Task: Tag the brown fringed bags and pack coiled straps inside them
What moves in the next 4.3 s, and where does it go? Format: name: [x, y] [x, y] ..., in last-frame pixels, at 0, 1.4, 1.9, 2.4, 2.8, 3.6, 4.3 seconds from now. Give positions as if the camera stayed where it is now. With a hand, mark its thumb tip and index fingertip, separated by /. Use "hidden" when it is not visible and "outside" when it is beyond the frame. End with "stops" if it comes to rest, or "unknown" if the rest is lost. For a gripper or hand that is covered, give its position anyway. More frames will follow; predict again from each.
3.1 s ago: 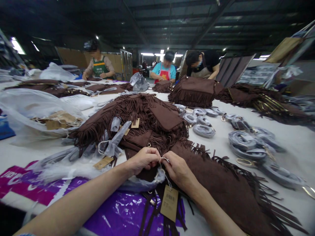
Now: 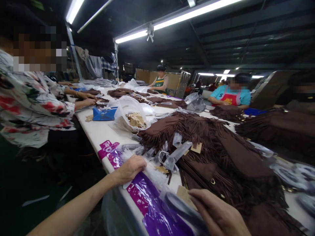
brown fringed bag with gold zipper: [266, 220] [266, 220] [266, 220] hidden hidden hidden outside
kraft paper tag with white string: [186, 196] [197, 194] [197, 194] [197, 194] [197, 194] hidden hidden

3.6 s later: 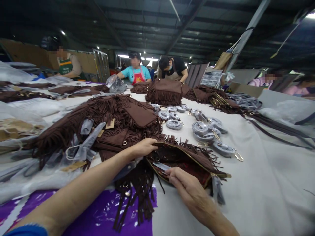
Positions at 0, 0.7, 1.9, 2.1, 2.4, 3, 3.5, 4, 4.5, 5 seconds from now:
brown fringed bag with gold zipper: [183, 164] [182, 160] [184, 162] [185, 163] [187, 163] [179, 154] [180, 157] [184, 156] [187, 164] [188, 164]
coiled wrapped strap with gold clasp: [174, 124] [174, 124] [174, 124] [174, 124] [174, 124] [175, 125] [165, 134] [161, 135] [151, 142] [140, 139]
left hand: [158, 150]/[158, 151] [159, 145]/[157, 147] [157, 147]/[156, 148] [155, 148]/[157, 149] [155, 149]/[156, 151] [173, 131]/[177, 125] [169, 126]/[167, 125] [173, 124]/[170, 125] [161, 137]/[160, 137] [160, 142]/[165, 136]
right hand: [173, 175]/[168, 181] [161, 156]/[161, 163] [156, 152]/[157, 152] [155, 151]/[157, 153] [158, 150]/[155, 155] [162, 154]/[162, 161] [160, 157]/[160, 161] [164, 153]/[164, 159] [163, 147]/[162, 151] [163, 145]/[162, 149]

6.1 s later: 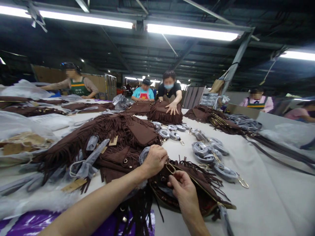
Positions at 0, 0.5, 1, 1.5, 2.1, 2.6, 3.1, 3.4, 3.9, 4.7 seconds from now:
brown fringed bag with gold zipper: [190, 187] [188, 183] [187, 185] [186, 185] [187, 186] [187, 185] [188, 188] [178, 189] [182, 185] [179, 187]
coiled wrapped strap with gold clasp: [146, 156] [147, 156] [150, 156] [151, 157] [151, 158] [151, 159] [152, 161] [160, 167] [170, 223] [175, 195]
left hand: [168, 156]/[167, 162] [169, 164]/[171, 170] [166, 171]/[168, 173] [169, 173]/[171, 178] [168, 174]/[170, 179] [166, 177]/[169, 181] [169, 189]/[176, 189] [144, 164]/[147, 167] [154, 183]/[159, 185] [156, 175]/[157, 182]
right hand: [169, 175]/[173, 175] [171, 180]/[171, 172] [174, 176]/[173, 178] [175, 174]/[174, 174] [173, 176]/[171, 177] [175, 180]/[170, 181] [161, 160]/[160, 150] [169, 171]/[166, 166] outside/[181, 235] [196, 202]/[186, 196]

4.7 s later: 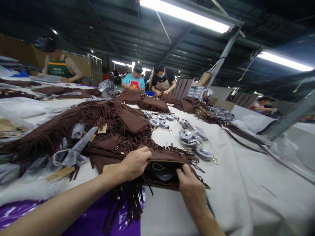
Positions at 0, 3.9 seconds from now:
brown fringed bag with gold zipper: [167, 167] [147, 169]
right hand: [180, 178]/[172, 175] [162, 158]/[162, 165]

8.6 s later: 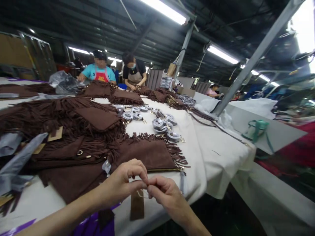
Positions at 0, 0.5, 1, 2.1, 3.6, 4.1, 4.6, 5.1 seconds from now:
brown fringed bag with gold zipper: [144, 156] [147, 157] [146, 160] [155, 157] [150, 161] stops
kraft paper tag with white string: [137, 205] hidden hidden [147, 180] hidden hidden hidden hidden
left hand: [149, 182]/[146, 187] [153, 193]/[154, 186] [97, 166]/[112, 156] [119, 155]/[122, 149] [120, 159]/[120, 158] [110, 152]/[111, 154] [111, 151]/[111, 153] [110, 152]/[113, 151]

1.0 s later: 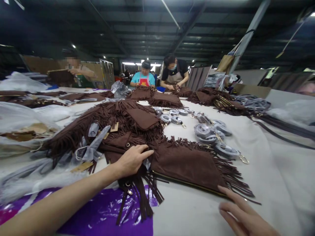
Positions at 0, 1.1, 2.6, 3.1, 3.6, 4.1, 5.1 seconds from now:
brown fringed bag with gold zipper: [186, 167] [199, 168] [194, 171] [192, 167] [192, 167] [194, 169] [194, 170]
left hand: [139, 158]/[152, 153] [159, 154]/[162, 149] [162, 159]/[161, 158] [152, 149]/[153, 151] [153, 148]/[153, 150] [153, 149]/[155, 149] [151, 155]/[160, 146]
right hand: [221, 213]/[218, 212] [179, 158]/[175, 163] [167, 165]/[161, 165] [165, 158]/[164, 163] [162, 155]/[159, 157] [163, 157]/[160, 159] [161, 156]/[159, 161]

